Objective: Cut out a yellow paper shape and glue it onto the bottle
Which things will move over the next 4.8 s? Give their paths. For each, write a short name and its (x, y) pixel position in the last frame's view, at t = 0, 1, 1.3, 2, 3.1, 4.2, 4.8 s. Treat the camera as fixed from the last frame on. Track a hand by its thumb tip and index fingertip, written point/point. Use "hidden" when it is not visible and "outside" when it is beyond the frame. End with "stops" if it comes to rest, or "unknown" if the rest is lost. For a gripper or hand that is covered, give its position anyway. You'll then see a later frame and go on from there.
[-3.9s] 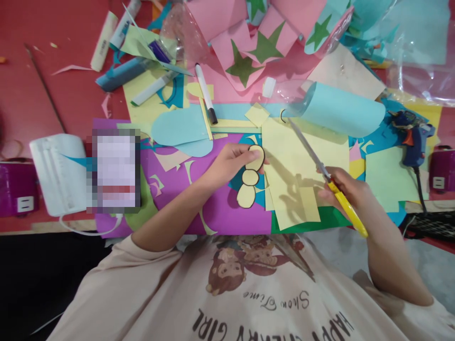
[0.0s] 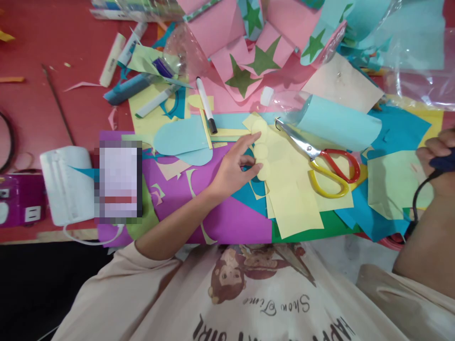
yellow paper propeller cutout: (262, 151) (262, 141) (262, 142) (260, 142) (257, 141) (258, 142) (254, 139)
blue hot glue gun: (444, 163) (311, 143) (309, 144) (310, 141) (314, 142) (311, 143) (315, 140)
left hand: (263, 164)/(262, 135) (264, 158)/(259, 121) (263, 160)/(260, 123) (261, 160)/(256, 121) (258, 155)/(253, 120) (257, 158)/(253, 121) (255, 156)/(248, 119)
right hand: (451, 131)/outside (293, 150)/(297, 160) (292, 150)/(296, 160) (297, 147)/(299, 159) (296, 150)/(299, 161) (288, 158)/(301, 164) (292, 153)/(302, 159)

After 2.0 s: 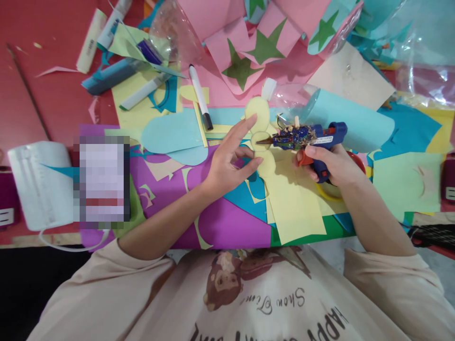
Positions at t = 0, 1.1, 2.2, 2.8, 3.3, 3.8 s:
left hand: (262, 161)/(257, 118) (258, 155)/(254, 116) (257, 159)/(254, 118) (255, 157)/(248, 115) (259, 158)/(257, 119) (258, 159)/(258, 120)
right hand: (302, 148)/(303, 160) (301, 152)/(303, 163) (291, 159)/(304, 166) (295, 154)/(306, 161) (293, 157)/(306, 164) (290, 157)/(305, 163)

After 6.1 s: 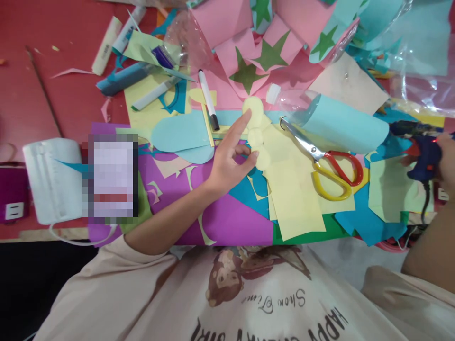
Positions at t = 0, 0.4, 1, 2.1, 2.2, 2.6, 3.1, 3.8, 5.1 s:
yellow paper propeller cutout: (257, 137) (250, 133) (257, 138) (268, 147) (267, 147) (265, 148) (262, 147) (266, 137) (253, 153)
clear plastic bottle wrapped in light blue paper: (329, 118) (329, 118) (330, 156) (325, 169) (324, 168) (320, 166) (314, 166) (317, 170) (308, 171)
left hand: (258, 154)/(250, 112) (251, 148)/(243, 104) (253, 153)/(256, 111) (264, 165)/(273, 127) (263, 165)/(273, 127) (263, 165)/(275, 129) (265, 167)/(273, 127) (253, 158)/(273, 132) (242, 141)/(259, 132)

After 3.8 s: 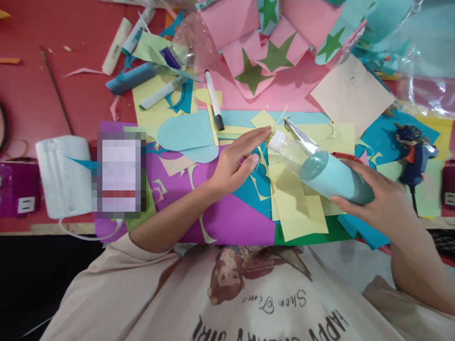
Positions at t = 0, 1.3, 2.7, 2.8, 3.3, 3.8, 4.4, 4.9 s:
yellow paper propeller cutout: (271, 137) (257, 153) (273, 134) (273, 134) (263, 142) (264, 141) stops
clear plastic bottle wrapped in light blue paper: (321, 171) (311, 172) (321, 165) (321, 165) (310, 168) stops
left hand: (257, 158)/(278, 133) (247, 142)/(263, 132) (264, 176)/(278, 125) (266, 174)/(278, 127) (270, 153)/(270, 134) (270, 164)/(273, 129) (276, 176)/(277, 127) (262, 161)/(275, 122)
right hand: (334, 193)/(340, 165) (331, 186)/(330, 158) (324, 186)/(342, 157) (323, 186)/(340, 158) (316, 189)/(336, 161) stops

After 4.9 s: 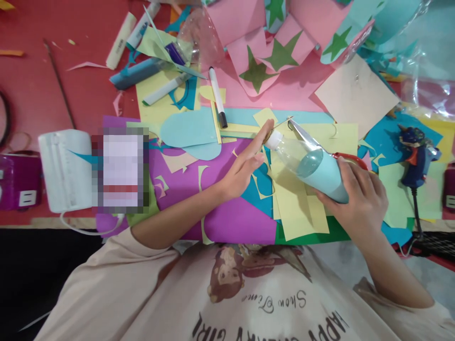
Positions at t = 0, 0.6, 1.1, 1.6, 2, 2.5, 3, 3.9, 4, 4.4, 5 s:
yellow paper propeller cutout: (269, 136) (270, 136) (268, 143) (264, 147) (266, 147) (270, 152) (267, 154) (260, 159) (261, 155) (261, 155) (254, 177)
clear plastic bottle wrapped in light blue paper: (315, 168) (314, 167) (319, 172) (319, 166) (318, 167) (322, 171) (320, 172) (311, 174) (312, 172) (313, 172) (293, 179)
left hand: (266, 159)/(279, 120) (268, 163)/(275, 119) (272, 158)/(273, 127) (262, 133)/(277, 137) (268, 140)/(270, 154) (269, 151)/(275, 159) (265, 151)/(278, 158) (272, 145)/(264, 158) (267, 140)/(265, 158) (245, 127)/(261, 115) (267, 147)/(286, 151)
right hand: (318, 187)/(339, 158) (316, 188)/(339, 158) (339, 188)/(336, 156) (326, 182)/(338, 152) (322, 180)/(339, 156) (320, 183)/(346, 156) (320, 185)/(345, 158) (323, 184)/(335, 164) (322, 183)/(336, 163) (324, 183)/(333, 159) (308, 187)/(307, 165)

